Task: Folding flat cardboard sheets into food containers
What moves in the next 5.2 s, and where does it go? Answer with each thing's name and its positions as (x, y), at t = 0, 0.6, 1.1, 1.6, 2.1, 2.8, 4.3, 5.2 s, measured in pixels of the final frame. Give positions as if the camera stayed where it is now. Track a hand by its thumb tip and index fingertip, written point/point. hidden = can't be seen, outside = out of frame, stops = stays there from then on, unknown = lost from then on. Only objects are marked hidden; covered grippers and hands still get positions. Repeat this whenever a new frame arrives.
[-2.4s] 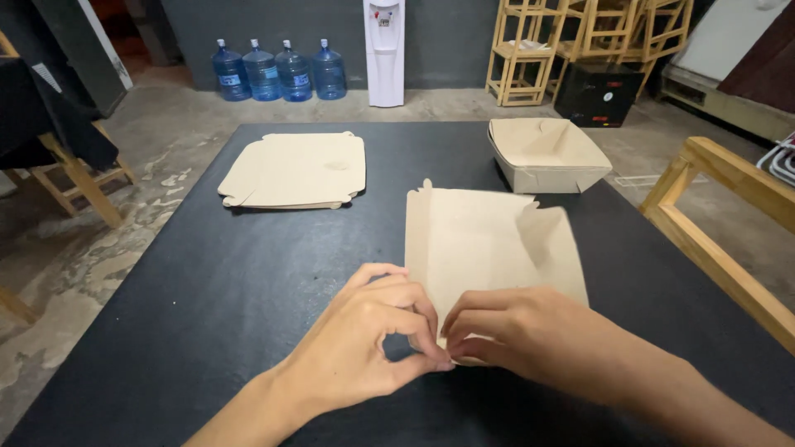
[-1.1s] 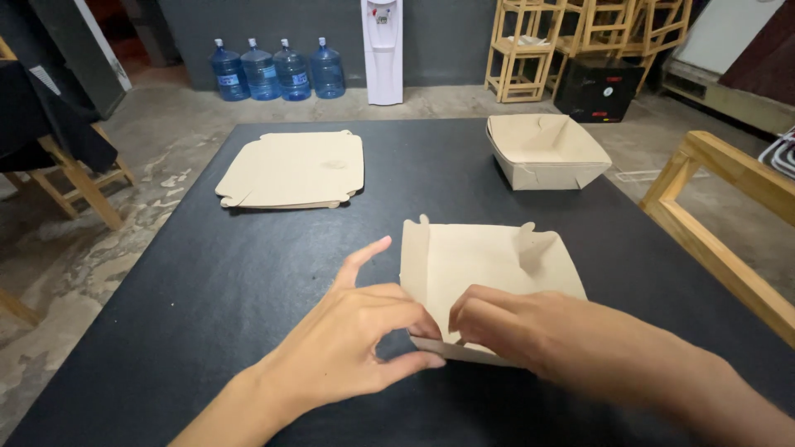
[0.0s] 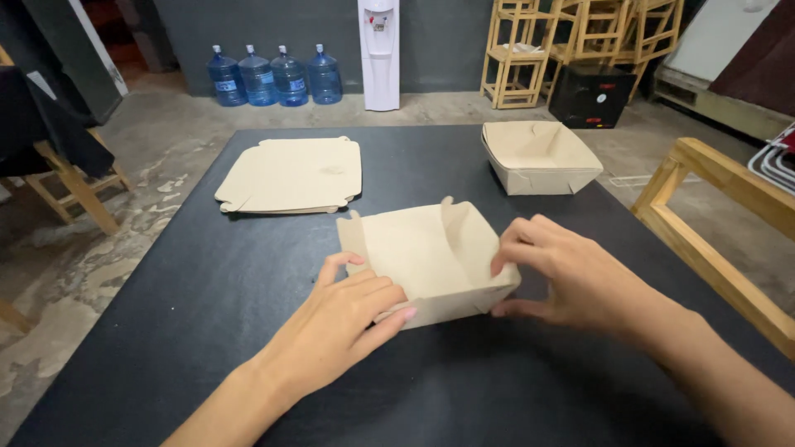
folded cardboard food tray: (425, 263) (410, 252) (364, 272) (360, 271) (362, 274) (365, 272) (369, 271) (372, 265)
left hand: (409, 313)/(391, 323) (395, 297)/(408, 290) (428, 316)/(410, 313) (403, 320)/(434, 301) (432, 314)/(427, 290) (418, 329)/(427, 282) (423, 341)/(427, 306) (431, 333)/(419, 333)
right hand: (495, 317)/(497, 280) (477, 298)/(486, 303) (446, 313)/(452, 313) (449, 319)/(444, 328) (441, 318)/(455, 333) (433, 331)/(470, 340) (425, 361)/(461, 351) (437, 340)/(459, 356)

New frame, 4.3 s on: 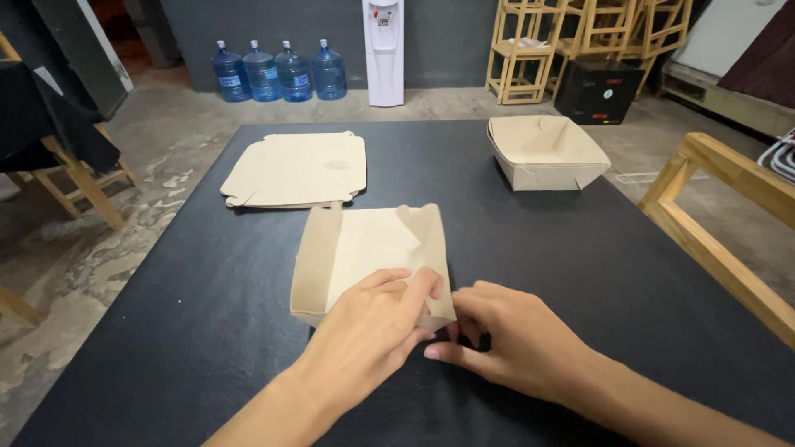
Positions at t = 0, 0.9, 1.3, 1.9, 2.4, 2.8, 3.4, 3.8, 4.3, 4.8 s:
folded cardboard food tray: (373, 263) (375, 257) (378, 258) (422, 241) (394, 255) (417, 259) (410, 251) (401, 255) stops
left hand: (426, 332)/(430, 298) (434, 325)/(422, 325) (427, 330)/(418, 318) (316, 239)/(341, 214) (425, 323)/(437, 263) (381, 354)/(370, 354) (400, 289)/(389, 294) (377, 277)/(375, 272) (416, 302)/(422, 297) (416, 300)/(423, 296)
right hand: (428, 353)/(464, 343) (441, 331)/(463, 348) (438, 327)/(463, 344) (504, 263)/(500, 257) (490, 322)/(448, 284) (484, 291)/(462, 280) (464, 293)/(463, 256) (490, 303)/(494, 299) (443, 327)/(450, 326) (452, 303)/(458, 301)

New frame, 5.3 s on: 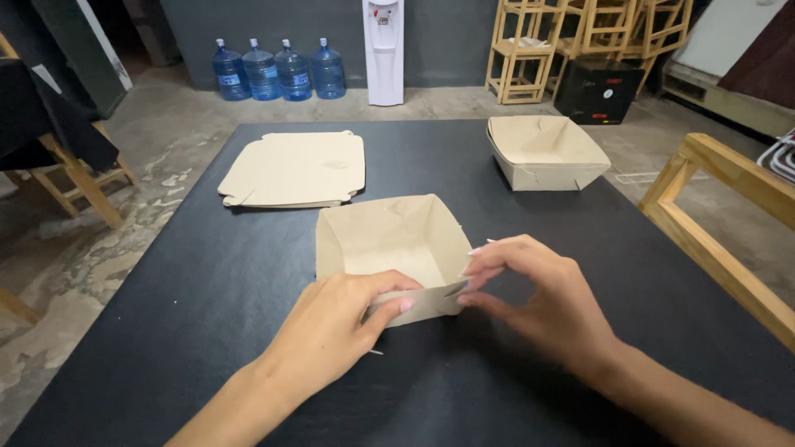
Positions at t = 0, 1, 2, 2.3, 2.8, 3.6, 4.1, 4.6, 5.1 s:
folded cardboard food tray: (393, 257) (390, 251) (435, 259) (470, 260) (486, 244) (460, 247) (455, 260) (456, 257) (461, 248)
left hand: (405, 301)/(418, 297) (409, 308)/(425, 259) (434, 313)/(433, 255) (427, 343)/(401, 308) (430, 334)/(427, 324) (433, 323)/(422, 329) (443, 332)/(420, 291) (439, 331)/(423, 281) (423, 323)/(411, 239)
right hand: (461, 306)/(468, 276) (467, 295)/(469, 290) (415, 350)/(415, 286) (449, 313)/(450, 298) (448, 317)/(478, 318) (443, 319)/(451, 316) (450, 320)/(443, 320) (444, 333)/(423, 299) (481, 323)/(439, 307)

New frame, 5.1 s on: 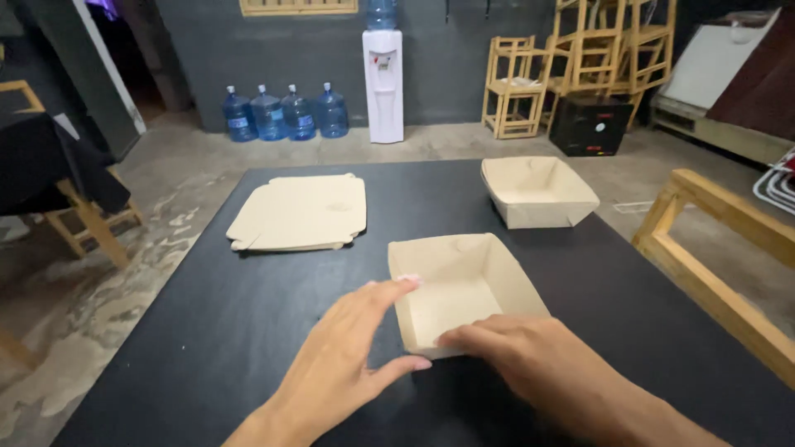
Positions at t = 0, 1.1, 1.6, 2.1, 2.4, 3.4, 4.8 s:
folded cardboard food tray: (462, 293) (539, 186) (541, 184) (534, 187) (539, 179) (539, 190) (539, 190)
flat die-cut cardboard sheet: (301, 211) (301, 211) (301, 211) (301, 211) (301, 211) (300, 210) (468, 314)
left hand: (429, 366)/(415, 284) (434, 368)/(435, 312) (436, 374)/(432, 315) (433, 366)/(433, 312) (429, 355)/(422, 300) (298, 258)/(310, 240) (424, 379)/(422, 378)
right hand: (486, 365)/(444, 350) (534, 190)/(535, 204) (488, 191)/(478, 176) (537, 162)/(560, 172) (489, 172)/(503, 156) (447, 346)/(428, 330) (448, 390)/(423, 320)

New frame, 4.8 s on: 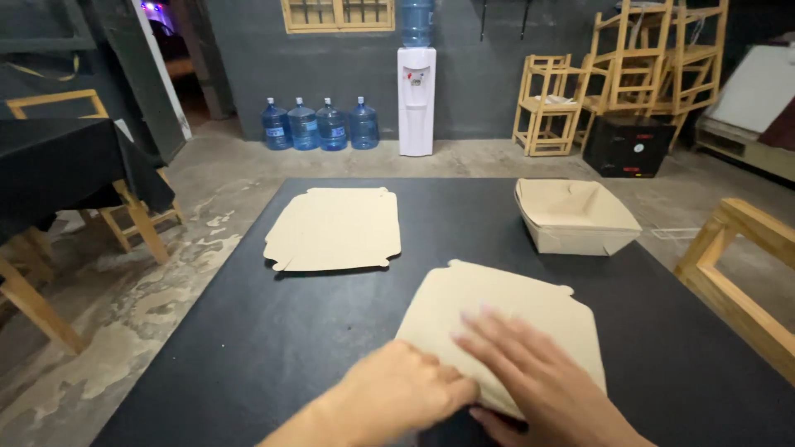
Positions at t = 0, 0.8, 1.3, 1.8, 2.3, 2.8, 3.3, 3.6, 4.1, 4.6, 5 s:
flat die-cut cardboard sheet: (499, 335) (473, 367) (478, 366) (457, 336) (419, 320) (418, 319) (420, 320) (447, 321) (470, 345) (466, 344) (464, 343)
left hand: (452, 397)/(450, 395) (454, 419)/(453, 348) (429, 429)/(447, 355) (458, 380)/(464, 345) (414, 336)/(406, 347) (421, 354)/(417, 354) (421, 357)/(413, 358) (438, 379)/(444, 373) outside/(450, 371) (381, 395)/(399, 391) (395, 418)/(393, 397)
right hand: (476, 411)/(455, 338) (463, 404)/(449, 347) (537, 420)/(501, 341) (498, 376)/(487, 361) (499, 382)/(496, 295) (496, 347)/(509, 306) (527, 356)/(524, 277) (525, 365)/(505, 293) (502, 399)/(471, 378) (515, 360)/(470, 362) (511, 366)/(472, 359)

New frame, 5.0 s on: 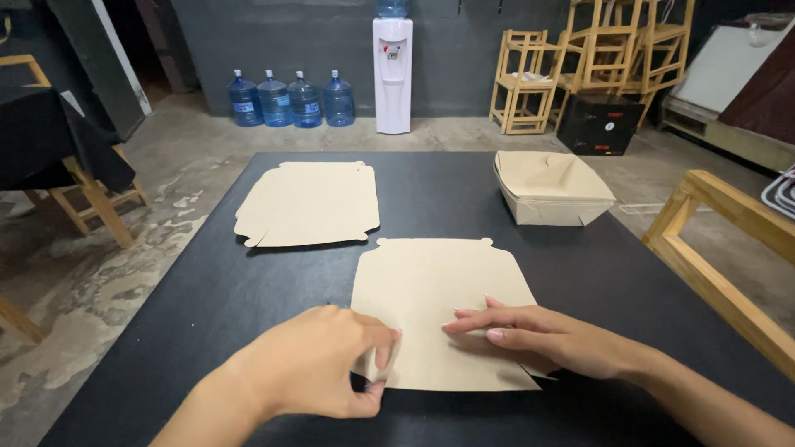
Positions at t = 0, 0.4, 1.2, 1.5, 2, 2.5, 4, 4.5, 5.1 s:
flat die-cut cardboard sheet: (445, 314) (445, 310) (447, 311) (448, 313) (436, 322) (441, 301) (429, 296) (447, 321) (449, 331)
left hand: (375, 393)/(373, 372) (376, 352)/(426, 301) (378, 344)/(360, 250) (405, 345)/(378, 262) (359, 352)/(343, 260) (337, 284)/(329, 231) (398, 370)/(430, 335) (417, 394)/(434, 379) (412, 421)/(450, 337)
right hand: (491, 337)/(452, 332) (490, 339)/(451, 330) (482, 344)/(449, 331) (478, 348)/(446, 333) (497, 398)/(446, 340) (487, 375)/(461, 307) (491, 348)/(462, 334) (504, 386)/(465, 373) (502, 423)/(487, 396)

